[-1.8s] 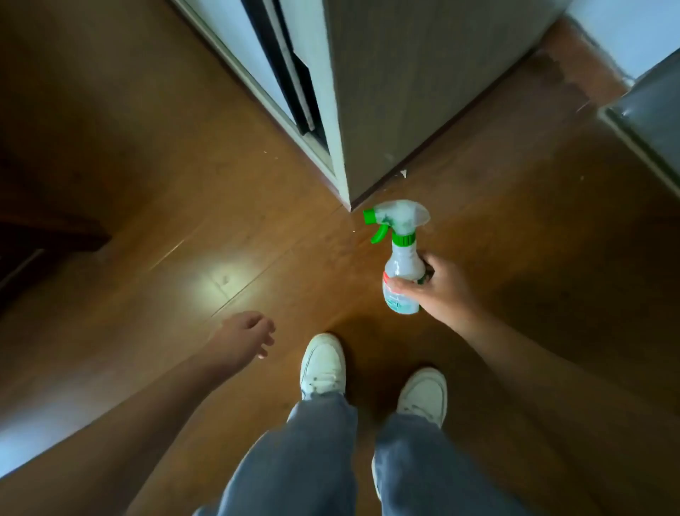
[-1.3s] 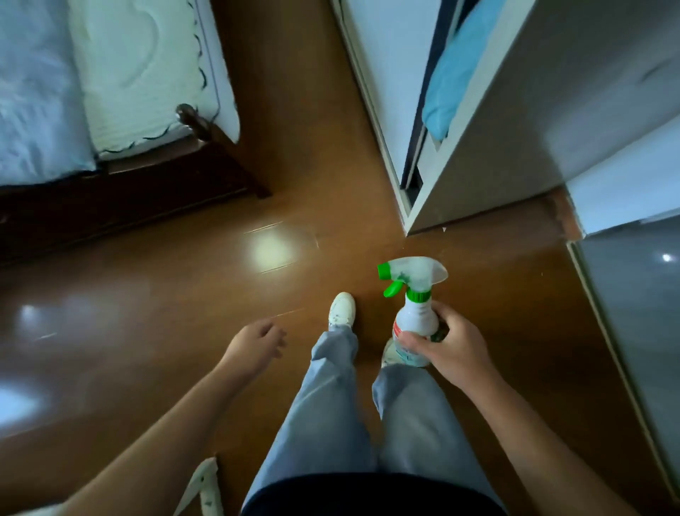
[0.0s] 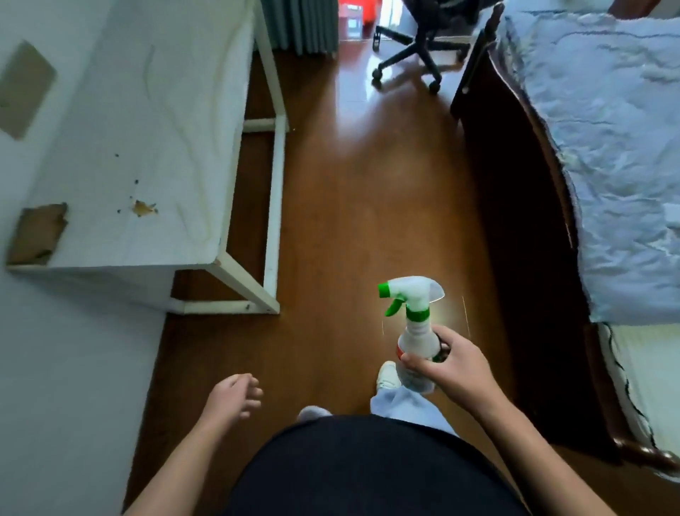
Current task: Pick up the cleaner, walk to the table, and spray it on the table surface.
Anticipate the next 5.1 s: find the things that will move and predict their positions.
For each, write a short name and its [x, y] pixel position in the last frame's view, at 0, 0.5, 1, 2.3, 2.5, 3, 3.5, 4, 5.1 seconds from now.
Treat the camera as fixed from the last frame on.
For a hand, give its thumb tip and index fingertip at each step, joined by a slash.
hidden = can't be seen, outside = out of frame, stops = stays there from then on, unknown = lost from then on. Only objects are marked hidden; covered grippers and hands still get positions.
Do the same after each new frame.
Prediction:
white spray bottle with green trigger: [418, 339] [335, 240] [276, 157] [121, 127] [107, 124] [63, 135] [58, 159] [67, 160] [65, 171]
left hand: [248, 377]/[258, 387] [240, 397]/[254, 398] [183, 256]/[198, 258] [157, 275]/[166, 274] [154, 270]/[163, 266] [143, 279]/[154, 278] [142, 282]/[152, 281] [138, 286]/[146, 283] [154, 292]/[166, 291]
right hand: [403, 361]/[411, 339] [333, 259]/[335, 246] [276, 172]/[276, 163] [123, 140]/[122, 133] [89, 127]/[107, 131] [13, 141]/[44, 151] [19, 172]/[23, 176] [28, 178]/[39, 174] [23, 192]/[34, 189]

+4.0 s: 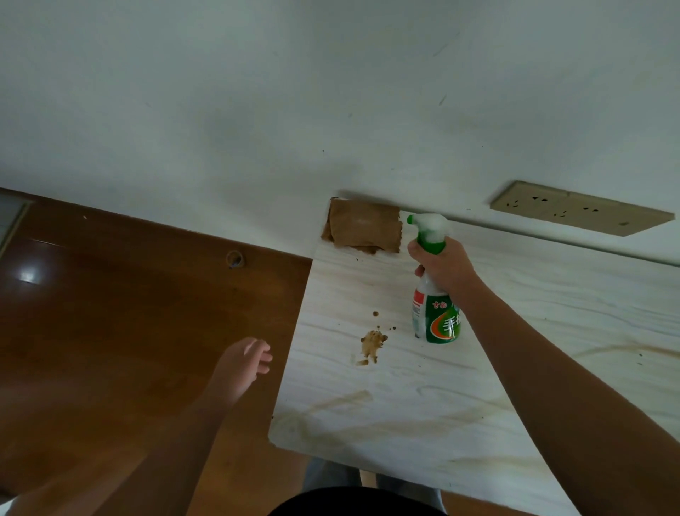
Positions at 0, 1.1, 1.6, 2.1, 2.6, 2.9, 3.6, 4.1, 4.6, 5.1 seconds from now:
white spray bottle with green trigger: [435, 284] [416, 284] [428, 294] [407, 270] [449, 282] [442, 278] [440, 285] [457, 268] [447, 220] [460, 229]
left hand: [263, 346]/[269, 351] [259, 357]/[263, 364] [266, 354]/[271, 361] [261, 356]/[267, 362] [268, 350]/[272, 356] [269, 349]/[273, 357] [269, 348]/[274, 356] [277, 346]/[281, 352] [275, 351]/[278, 357] [276, 352]/[281, 359]
right hand: [409, 244]/[416, 252] [386, 244]/[396, 247] [400, 250]/[412, 260] [380, 227]/[391, 239] [424, 237]/[435, 249] [418, 235]/[428, 245] [410, 246]/[424, 255] [435, 240]/[447, 232] [424, 221]/[439, 213] [440, 240]/[463, 224]

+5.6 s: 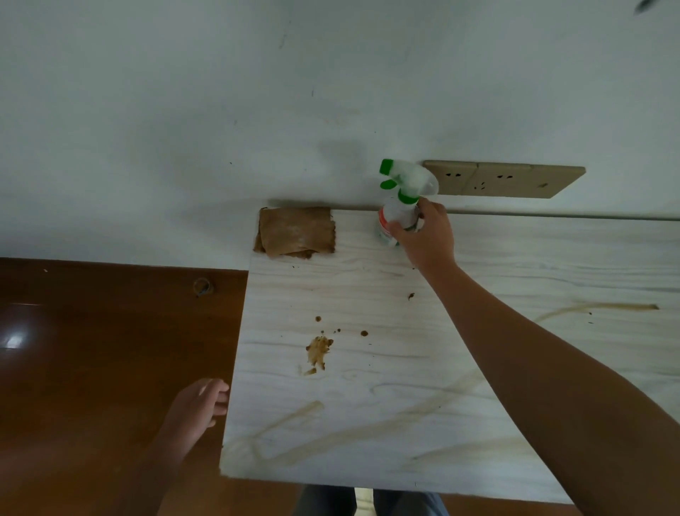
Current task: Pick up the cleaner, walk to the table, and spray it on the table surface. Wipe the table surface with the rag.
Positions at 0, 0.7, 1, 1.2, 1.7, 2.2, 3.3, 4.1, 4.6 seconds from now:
brown rag: [295, 232] [295, 232] [295, 232] [295, 232] [295, 232] [290, 232] [308, 254] [278, 257] [288, 229]
left hand: [220, 384]/[229, 391] [225, 437]/[235, 439] [219, 426]/[233, 434] [215, 390]/[225, 399] [234, 307]/[242, 312] [239, 311]/[244, 311] [275, 361]/[269, 335] stops
right hand: [388, 224]/[410, 204] [409, 310]/[405, 313] [387, 351]/[382, 354] [359, 322]/[354, 326] [317, 223]/[333, 220] [306, 220]/[309, 220] [297, 262]/[303, 232] [275, 276]/[269, 250] [279, 244]/[278, 220]

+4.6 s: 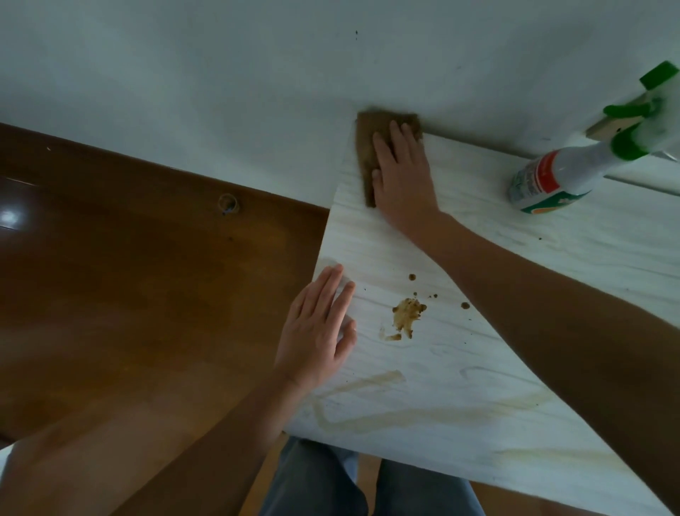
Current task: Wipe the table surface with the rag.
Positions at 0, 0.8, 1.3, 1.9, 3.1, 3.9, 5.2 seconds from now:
brown rag: [387, 155] [400, 276] [452, 261] [442, 296] [412, 290] [430, 315] [504, 282]
left hand: [349, 319]/[345, 282] [346, 351]/[343, 323] [345, 350]/[341, 324] [345, 349]/[341, 322] [349, 352]/[342, 321] stops
right hand: [377, 172]/[380, 140] [407, 303]/[392, 269] [444, 283]/[443, 248] [444, 327]/[446, 291] [406, 332]/[399, 296] [450, 356]/[427, 329] [521, 319]/[502, 288]

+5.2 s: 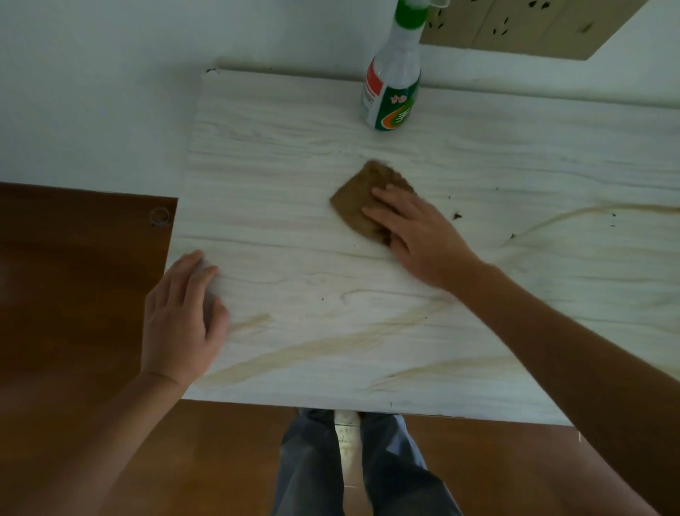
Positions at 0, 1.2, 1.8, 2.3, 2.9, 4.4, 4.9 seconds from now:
brown rag: [374, 201] [479, 162] [413, 224] [327, 283] [463, 219] [296, 121] [199, 119]
right hand: [395, 233]/[372, 207] [492, 190]/[475, 166] [430, 261]/[414, 231] [340, 326]/[322, 299] [478, 255]/[459, 228] [303, 153]/[294, 126] [211, 152]/[194, 129]

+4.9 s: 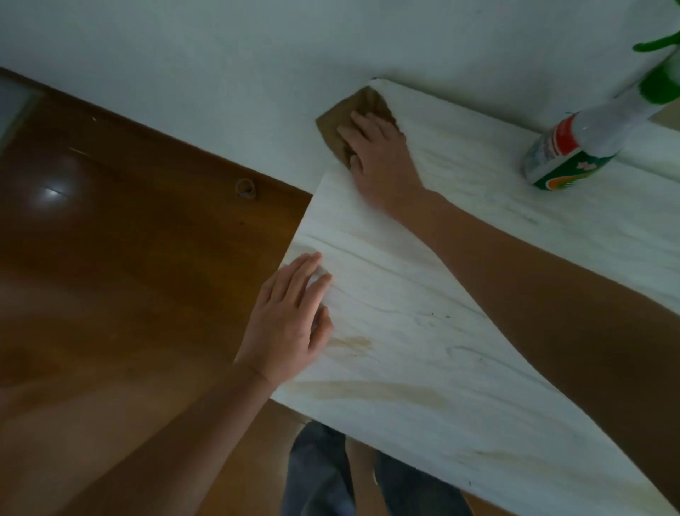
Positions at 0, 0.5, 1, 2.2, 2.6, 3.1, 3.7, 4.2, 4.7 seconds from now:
brown rag: [357, 126] [365, 195] [362, 115] [325, 256] [311, 260] [264, 378] [334, 313] [317, 380] [309, 359]
left hand: [324, 308]/[324, 278] [321, 320]/[316, 290] [312, 355]/[301, 311] [310, 361]/[295, 324] [291, 426]/[277, 382] [234, 454]/[223, 420] [258, 427]/[244, 390] [257, 420]/[247, 378] [274, 405]/[260, 368]
right hand: [357, 160]/[347, 133] [387, 220]/[363, 197] [358, 146]/[350, 120] [348, 290]/[321, 271] [327, 282]/[303, 258] [288, 409]/[258, 386] [333, 340]/[319, 300] [332, 421]/[314, 374] [318, 400]/[300, 361]

